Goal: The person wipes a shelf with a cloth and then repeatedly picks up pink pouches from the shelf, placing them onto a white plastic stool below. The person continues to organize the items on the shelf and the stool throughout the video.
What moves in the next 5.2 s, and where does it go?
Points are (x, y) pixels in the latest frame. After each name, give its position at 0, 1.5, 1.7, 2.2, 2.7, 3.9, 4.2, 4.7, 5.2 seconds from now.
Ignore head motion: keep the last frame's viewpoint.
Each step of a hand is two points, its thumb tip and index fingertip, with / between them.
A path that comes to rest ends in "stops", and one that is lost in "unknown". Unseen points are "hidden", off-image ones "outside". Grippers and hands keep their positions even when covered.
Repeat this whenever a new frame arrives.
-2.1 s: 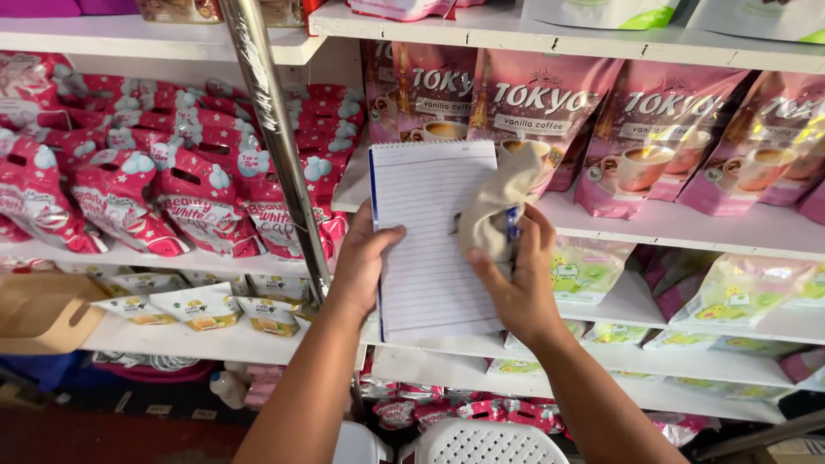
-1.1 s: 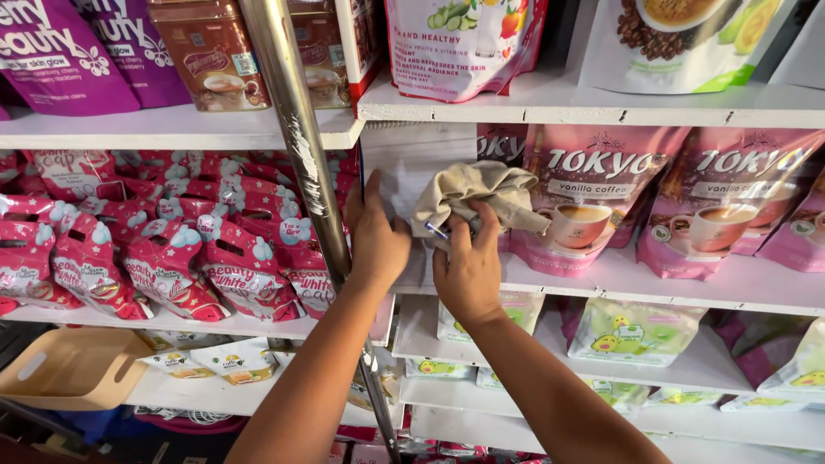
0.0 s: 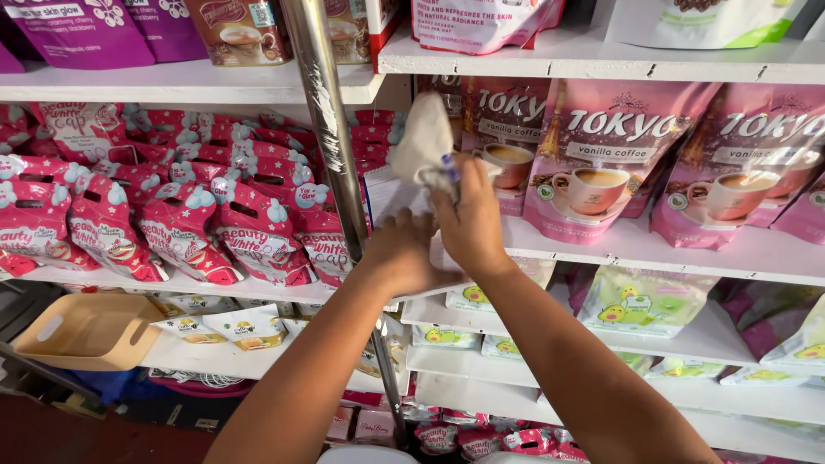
lined spiral notepad: (406, 226) (410, 204) (410, 199) (397, 226) stops
beige cloth: (428, 144) (410, 185) (408, 189) (394, 192) (393, 199) stops
blue pen: (446, 165) (438, 158) (439, 159) (428, 191) stops
left hand: (461, 280)/(424, 217) (419, 248)/(417, 219) (423, 268)/(425, 217) (457, 247)/(424, 201) (487, 234)/(458, 189) outside outside outside outside
right hand: (438, 191)/(448, 161) (442, 178)/(474, 157) (458, 200)/(455, 159) (458, 213)/(457, 180) (492, 235)/(502, 178) outside outside outside outside

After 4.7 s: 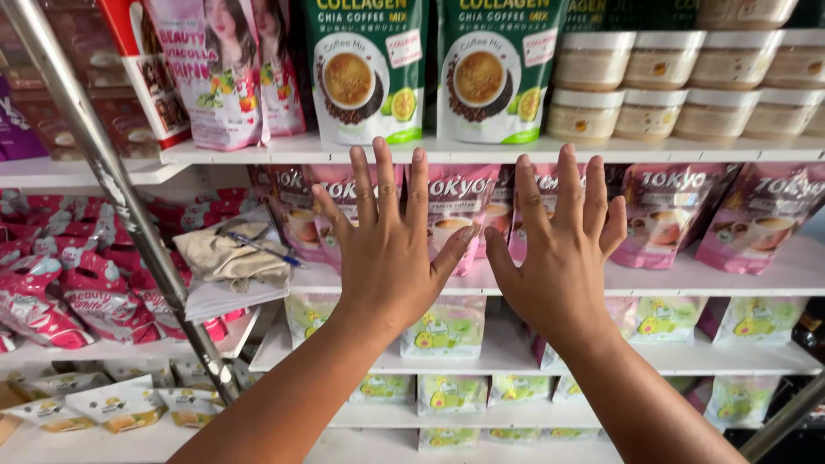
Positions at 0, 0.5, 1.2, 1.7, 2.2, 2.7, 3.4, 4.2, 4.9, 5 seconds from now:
left hand: (471, 230)/(415, 152) (504, 171)/(447, 91) (505, 97)/outside (437, 7)/outside outside outside outside outside outside outside
right hand: (492, 235)/(522, 162) (559, 163)/(597, 79) (544, 69)/outside (488, 2)/outside outside outside outside outside outside outside

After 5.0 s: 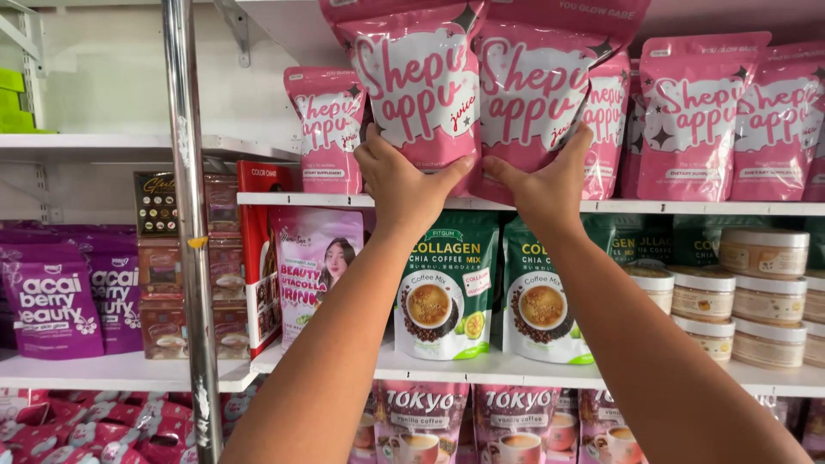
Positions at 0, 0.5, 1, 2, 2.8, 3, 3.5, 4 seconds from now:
pink Shepu Appu juice pouch: (415, 84) (416, 163) (411, 280) (356, 457) outside outside outside outside
pink Shepu Appu juice pouch: (539, 93) (538, 164) (528, 272) (445, 445) outside outside outside outside
left hand: (469, 162)/(367, 122) (462, 254)/(363, 190) (454, 391)/(386, 302) outside/(352, 428) outside outside outside outside
right hand: (487, 162)/(560, 124) (488, 234)/(554, 185) (482, 338)/(524, 289) outside outside outside outside outside

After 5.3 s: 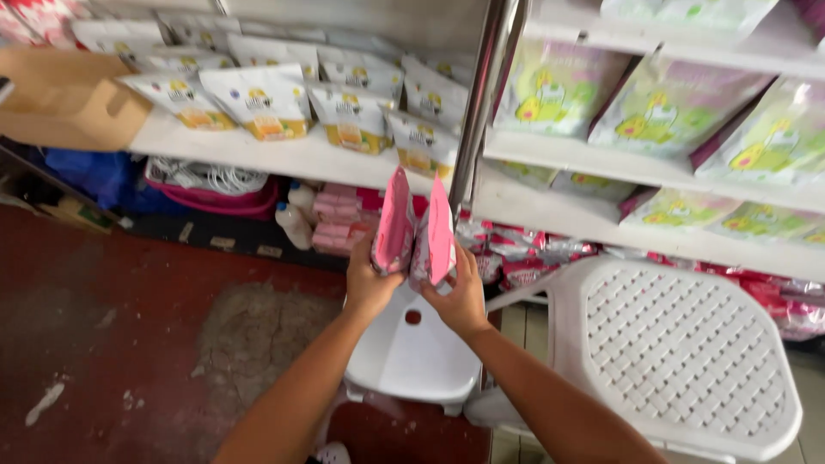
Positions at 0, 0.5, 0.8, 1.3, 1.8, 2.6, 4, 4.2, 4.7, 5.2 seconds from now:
pink Shepu Appu juice pouch: (393, 226) (392, 243) (384, 256) (377, 298) (377, 298) (377, 298) hidden hidden hidden hidden
pink Shepu Appu juice pouch: (436, 236) (426, 252) (418, 261) (427, 324) (427, 324) (427, 324) hidden hidden hidden hidden
left hand: (402, 271)/(381, 228) (402, 284)/(385, 250) (407, 289)/(392, 257) (347, 286)/(330, 250) (435, 256)/(414, 210) outside unknown
right hand: (419, 284)/(448, 235) (418, 294)/(438, 256) (412, 303)/(437, 261) (443, 305)/(459, 258) (494, 274)/(535, 219) outside unknown

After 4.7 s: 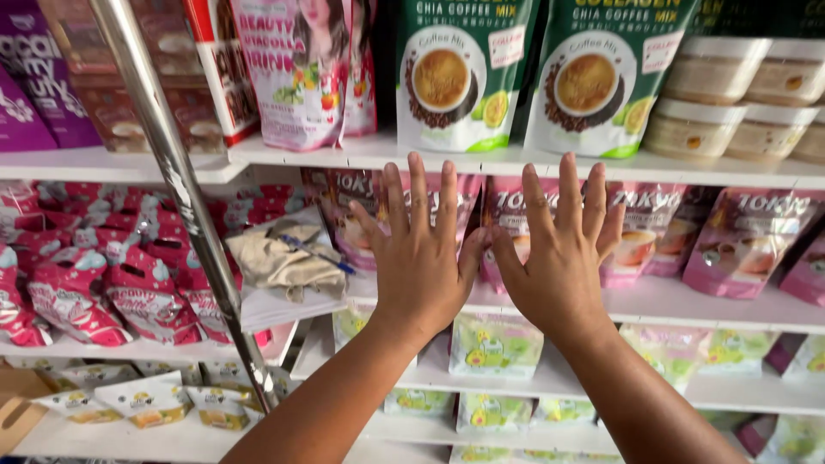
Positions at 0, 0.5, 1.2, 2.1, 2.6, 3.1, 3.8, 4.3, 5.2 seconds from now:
left hand: (484, 232)/(448, 165) (476, 198)/(445, 118) (542, 68)/outside outside outside outside outside outside outside
right hand: (496, 236)/(528, 173) (499, 183)/(542, 113) (568, 63)/outside outside outside outside outside outside outside

